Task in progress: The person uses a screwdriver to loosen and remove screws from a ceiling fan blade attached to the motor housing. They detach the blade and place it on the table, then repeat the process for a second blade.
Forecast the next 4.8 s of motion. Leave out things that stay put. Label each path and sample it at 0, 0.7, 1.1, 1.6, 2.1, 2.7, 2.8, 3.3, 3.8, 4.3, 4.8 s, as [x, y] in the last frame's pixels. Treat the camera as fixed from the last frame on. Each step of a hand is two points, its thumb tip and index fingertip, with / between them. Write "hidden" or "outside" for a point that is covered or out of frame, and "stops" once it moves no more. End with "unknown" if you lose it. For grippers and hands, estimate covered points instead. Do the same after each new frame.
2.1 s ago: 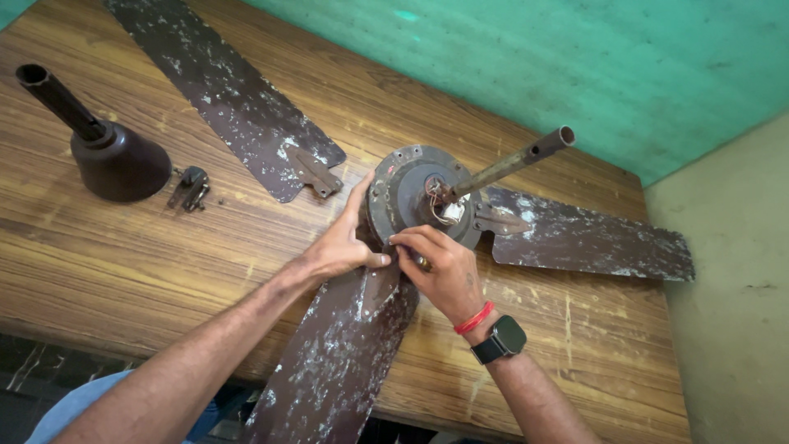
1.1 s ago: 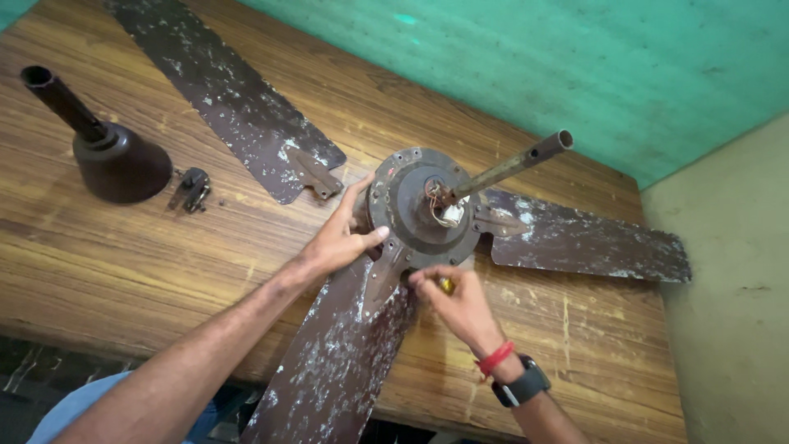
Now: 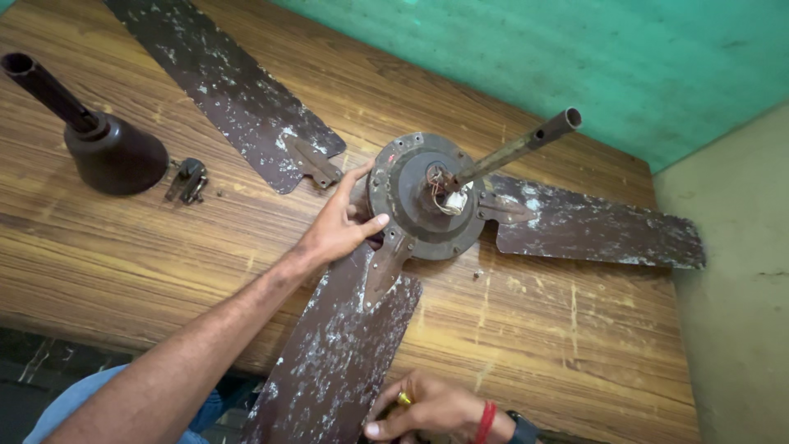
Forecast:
small yellow-handled screwdriver: [404, 400] [396, 397] [396, 397] [412, 387] [459, 244] [429, 247] stops
small metal screw: hidden hidden hidden hidden [416, 232] [390, 230] stops
left hand: [385, 220]/[370, 163] [384, 222]/[368, 164] [388, 223]/[373, 164] [391, 233]/[370, 167] [386, 267]/[365, 159] stops
right hand: [372, 431]/[373, 430] [362, 418]/[364, 426] [359, 422]/[365, 431] [387, 423]/[394, 428] [420, 241]/[414, 223] [400, 238]/[399, 224] [400, 238]/[398, 224] [399, 239]/[396, 225] [396, 237]/[400, 224] [399, 239]/[396, 223] [396, 237]/[406, 229]

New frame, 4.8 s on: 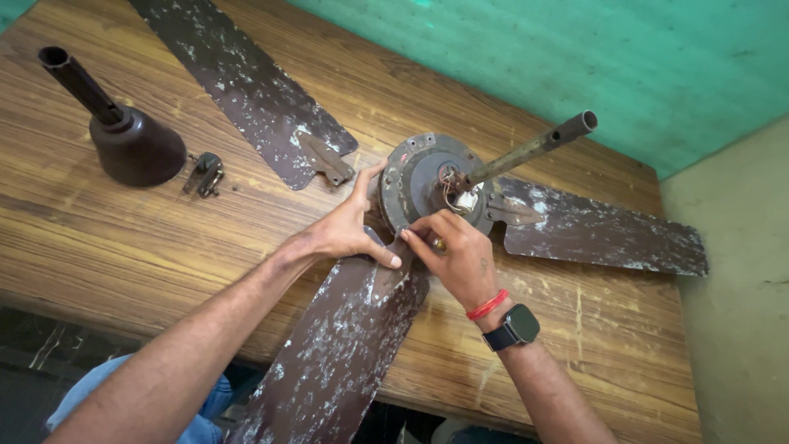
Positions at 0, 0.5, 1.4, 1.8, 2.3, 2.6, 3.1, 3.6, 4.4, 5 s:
small yellow-handled screwdriver: [438, 243] [465, 217] [441, 209] [436, 214] [429, 220] stops
left hand: [398, 265]/[384, 157] [402, 235]/[386, 160] stops
right hand: [408, 236]/[418, 228] [461, 224]/[438, 199] [441, 216]/[448, 184] [437, 221]/[439, 196] [432, 228]/[427, 204] [431, 230]/[431, 194] [434, 227]/[442, 202] [432, 225]/[438, 212] [437, 224]/[442, 213] [439, 224]/[446, 214]

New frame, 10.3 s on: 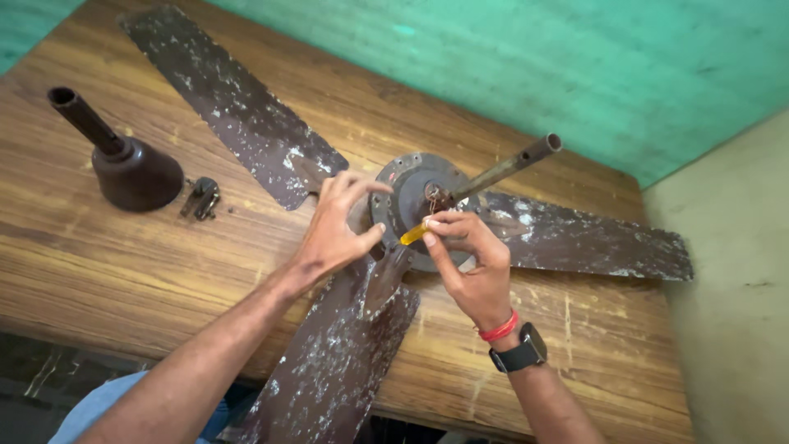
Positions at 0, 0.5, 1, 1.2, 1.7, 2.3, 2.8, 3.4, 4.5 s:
left hand: [378, 232]/[386, 196] [390, 247]/[413, 224] [390, 260]/[389, 216] [389, 262]/[387, 234] [390, 264]/[389, 255] [389, 265]/[390, 256] [396, 261]/[391, 251] [397, 270]/[391, 256] [398, 263]/[398, 250]
right hand: [429, 237]/[431, 226] [426, 243]/[433, 229] [433, 245]/[444, 232] [434, 245]/[444, 237] [422, 247]/[431, 237] [424, 244]/[433, 225] [433, 251]/[442, 235] [429, 241]/[434, 224] [434, 248]/[440, 237]

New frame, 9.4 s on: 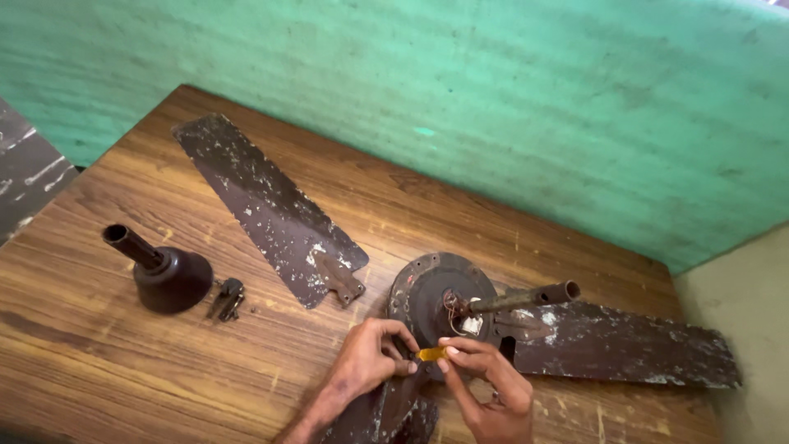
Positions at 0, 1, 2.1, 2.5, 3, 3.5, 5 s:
right hand: [446, 364]/[451, 353] [448, 361]/[452, 352] [450, 363]/[453, 359] [447, 363]/[453, 358] [444, 368]/[453, 362] [444, 366]/[452, 358] [432, 376]/[433, 341]

